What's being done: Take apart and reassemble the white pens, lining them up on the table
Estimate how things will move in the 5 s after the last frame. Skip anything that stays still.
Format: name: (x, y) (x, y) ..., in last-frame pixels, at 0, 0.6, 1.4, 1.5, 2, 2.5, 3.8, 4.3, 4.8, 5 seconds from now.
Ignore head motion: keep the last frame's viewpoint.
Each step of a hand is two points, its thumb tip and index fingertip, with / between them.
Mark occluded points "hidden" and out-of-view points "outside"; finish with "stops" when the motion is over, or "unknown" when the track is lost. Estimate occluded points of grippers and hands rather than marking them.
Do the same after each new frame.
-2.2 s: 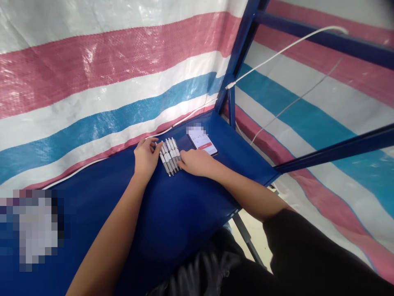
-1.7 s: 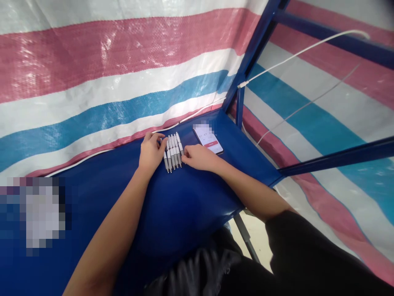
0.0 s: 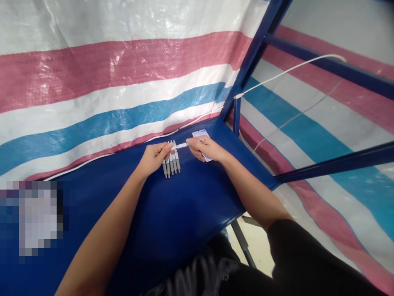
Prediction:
white pen with grey grip: (182, 146) (180, 143) (178, 141) (177, 141) (178, 141) (180, 144) (189, 149) stops
left hand: (171, 144)/(168, 157) (169, 145)/(170, 148) (173, 147)/(173, 145) (172, 146)/(173, 144) (172, 147)/(173, 145) (173, 147)/(174, 146) (169, 144)/(172, 139) (172, 146)/(173, 142) (176, 149)/(177, 142) (177, 150)/(178, 142)
right hand: (183, 139)/(196, 150) (186, 143)/(192, 143) (196, 126)/(201, 122) (198, 124)/(203, 120) (188, 132)/(192, 131) (187, 134)/(194, 147) (187, 150)/(180, 132) (184, 146)/(182, 128) (185, 145)/(184, 126) (184, 145)/(183, 131)

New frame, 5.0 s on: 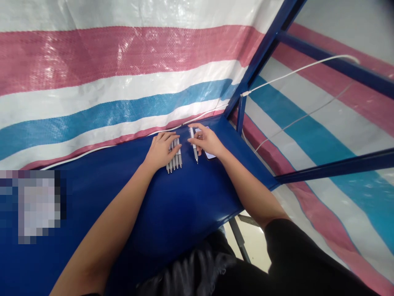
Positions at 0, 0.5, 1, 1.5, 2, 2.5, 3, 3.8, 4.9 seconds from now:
white pen with grey grip: (194, 144) (195, 143) (194, 141) (195, 141) (195, 143) (196, 146) (197, 148) (201, 151) (201, 151)
white pen with grey grip: (180, 153) (180, 153) (180, 153) (181, 152) (180, 153) (179, 148) (177, 144) (180, 136) (180, 133)
left hand: (180, 145)/(181, 137) (180, 145)/(182, 136) (181, 145)/(183, 136) (181, 146)/(183, 137) (180, 145)/(182, 136) (177, 138)/(174, 127) (171, 130)/(167, 122) (172, 130)/(168, 134) (167, 132)/(161, 135)
right hand: (188, 140)/(187, 126) (188, 140)/(188, 125) (189, 139)/(189, 122) (190, 140)/(190, 120) (189, 139)/(189, 124) (189, 141)/(189, 128) (190, 141)/(188, 130) (182, 142)/(195, 149) (189, 131)/(195, 135)

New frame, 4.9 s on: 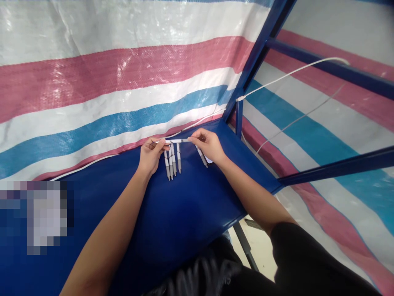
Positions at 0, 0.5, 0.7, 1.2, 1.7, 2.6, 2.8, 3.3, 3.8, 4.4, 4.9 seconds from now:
white pen with grey grip: (179, 141) (181, 140) (179, 139) (181, 139) (180, 142) (180, 145) (179, 144) (180, 147) (176, 146) (171, 151) (172, 150)
left hand: (166, 140)/(162, 142) (174, 143)/(171, 150) (172, 141)/(170, 149) (171, 141)/(169, 146) (170, 141)/(167, 143) (169, 141)/(168, 143) (170, 141)/(168, 143) (169, 143)/(169, 145) (153, 148)/(149, 141) (75, 192)/(63, 186) (88, 188)/(75, 180)
right hand: (187, 137)/(194, 141) (200, 126)/(205, 119) (205, 122)/(210, 115) (193, 134)/(197, 128) (192, 131)/(201, 149) (186, 143)/(194, 150) (185, 146)/(192, 145) (183, 148)/(192, 153) (180, 149)/(189, 156) (176, 155)/(185, 161) (176, 154)/(182, 160)

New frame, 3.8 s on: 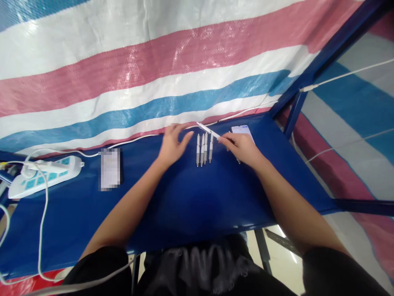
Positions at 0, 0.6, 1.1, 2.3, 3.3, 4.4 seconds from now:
white pen with grey grip: (212, 133) (206, 138) (207, 137) (219, 145) (221, 143) (218, 148)
left hand: (190, 132)/(187, 125) (127, 157)/(120, 151) (137, 156)/(129, 147) (217, 147)/(220, 142) (128, 160)/(106, 143) (125, 159)/(115, 148)
right hand: (217, 137)/(223, 146) (211, 142)/(217, 150) (211, 142)/(215, 148) (217, 151)/(215, 124) (217, 144)/(219, 121) (213, 149)/(214, 127)

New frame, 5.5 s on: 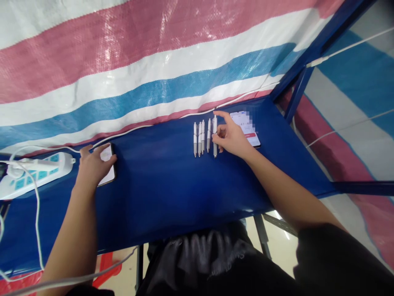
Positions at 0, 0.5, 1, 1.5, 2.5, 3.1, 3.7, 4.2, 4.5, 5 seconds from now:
white pen with grey grip: (215, 136) (214, 136) (214, 136) (216, 137) (218, 130) (220, 134) (226, 131) (226, 128) (222, 131) (223, 132)
white pen with grey grip: (209, 136) (209, 136) (209, 136) (208, 134) (203, 133) (203, 130) (203, 130) (204, 130) (204, 129) (200, 122)
right hand: (211, 138)/(211, 113) (212, 138)/(211, 114) (211, 138)/(210, 114) (212, 136)/(212, 115) (217, 131)/(213, 112) (217, 134)/(212, 116) (222, 131)/(216, 112) (221, 130)/(217, 106) (216, 131)/(212, 112) (219, 129)/(215, 118)

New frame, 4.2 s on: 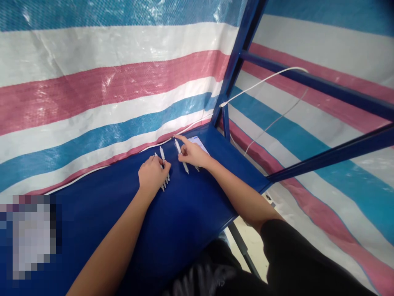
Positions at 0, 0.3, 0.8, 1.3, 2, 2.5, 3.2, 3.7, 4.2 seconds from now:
white pen with grey grip: (164, 160) (164, 160) (158, 155) (154, 156) (157, 156) (159, 156) (160, 154) (167, 155) (164, 156)
left hand: (164, 161)/(162, 166) (165, 160)/(163, 164) (161, 151)/(156, 152) (162, 155)/(159, 153) (153, 147)/(154, 148) (153, 149)/(156, 152) (149, 149)/(151, 152) (162, 160)/(164, 161) (158, 158)/(161, 163)
right hand: (179, 158)/(171, 139) (175, 160)/(168, 144) (178, 157)/(173, 147) (162, 160)/(172, 170) (163, 160)/(175, 166) (167, 163)/(174, 165) (168, 153)/(173, 158) (175, 145)/(174, 144) (180, 140)/(182, 132)

